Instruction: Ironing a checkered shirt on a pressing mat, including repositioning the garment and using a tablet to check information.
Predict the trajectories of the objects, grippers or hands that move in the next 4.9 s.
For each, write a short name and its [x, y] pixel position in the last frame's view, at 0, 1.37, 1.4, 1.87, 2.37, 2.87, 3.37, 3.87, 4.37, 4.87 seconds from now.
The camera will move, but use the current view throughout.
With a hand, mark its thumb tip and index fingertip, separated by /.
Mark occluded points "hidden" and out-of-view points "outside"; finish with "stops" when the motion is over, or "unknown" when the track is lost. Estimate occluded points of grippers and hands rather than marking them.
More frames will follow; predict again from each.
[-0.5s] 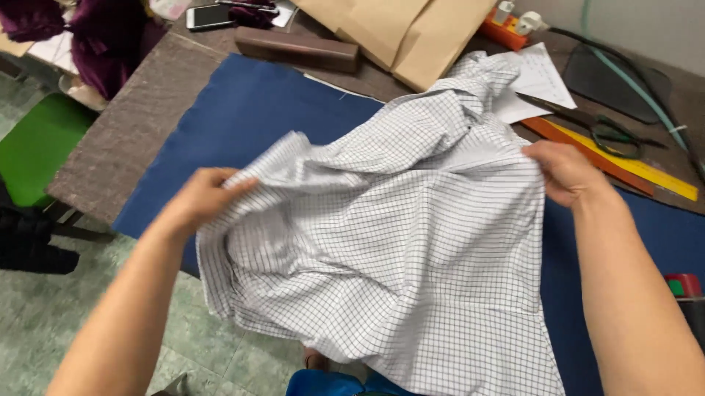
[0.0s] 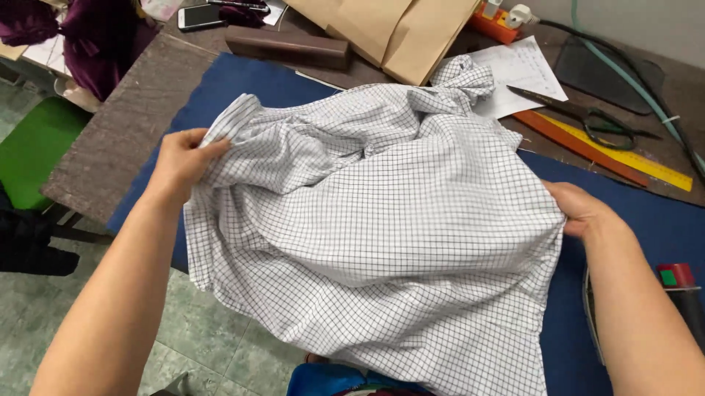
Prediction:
white checkered shirt: [380, 225] [441, 217] [463, 213] [486, 217] [508, 221] [403, 215] [412, 235] [402, 228] [379, 214] [378, 211]
black and steel clothes iron: [674, 308] [674, 308] [674, 308] [674, 308] [674, 308] [674, 308] [667, 310] [683, 300] stops
left hand: [228, 141]/[201, 149] [335, 152]/[345, 144] [322, 149]/[333, 141] [401, 184]/[434, 188] [273, 224]/[252, 223] [355, 157]/[340, 138] [316, 156]/[316, 158] [286, 132]/[288, 125] [216, 103]/[226, 94] [206, 126]/[206, 114]
right hand: [528, 185]/[517, 194] [558, 179]/[559, 162] [576, 180]/[576, 163] unknown

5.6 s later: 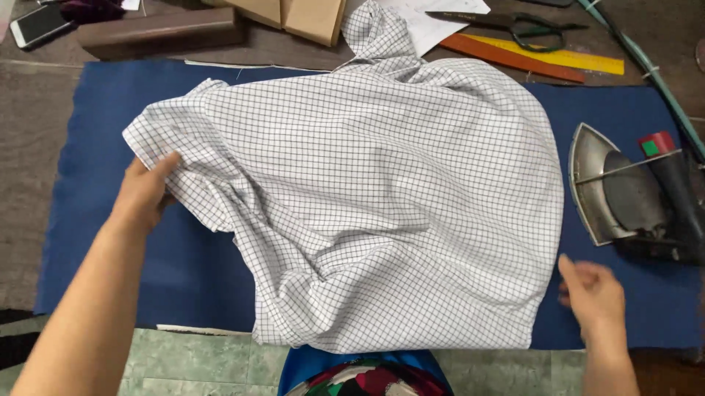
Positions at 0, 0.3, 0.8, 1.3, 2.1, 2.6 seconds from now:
white checkered shirt: [380, 198] [381, 205] [375, 211] [368, 220] [374, 211] [379, 207]
left hand: [177, 154]/[174, 146] [211, 205]/[211, 193] [199, 249]/[197, 209] [233, 280]/[231, 286] [213, 120]/[209, 129] [301, 151]/[308, 125]
right hand: [557, 259]/[570, 264] [531, 295]/[535, 315] [548, 281]/[563, 295] [575, 281]/[571, 302] [571, 153]/[569, 141] [513, 138]/[515, 140]

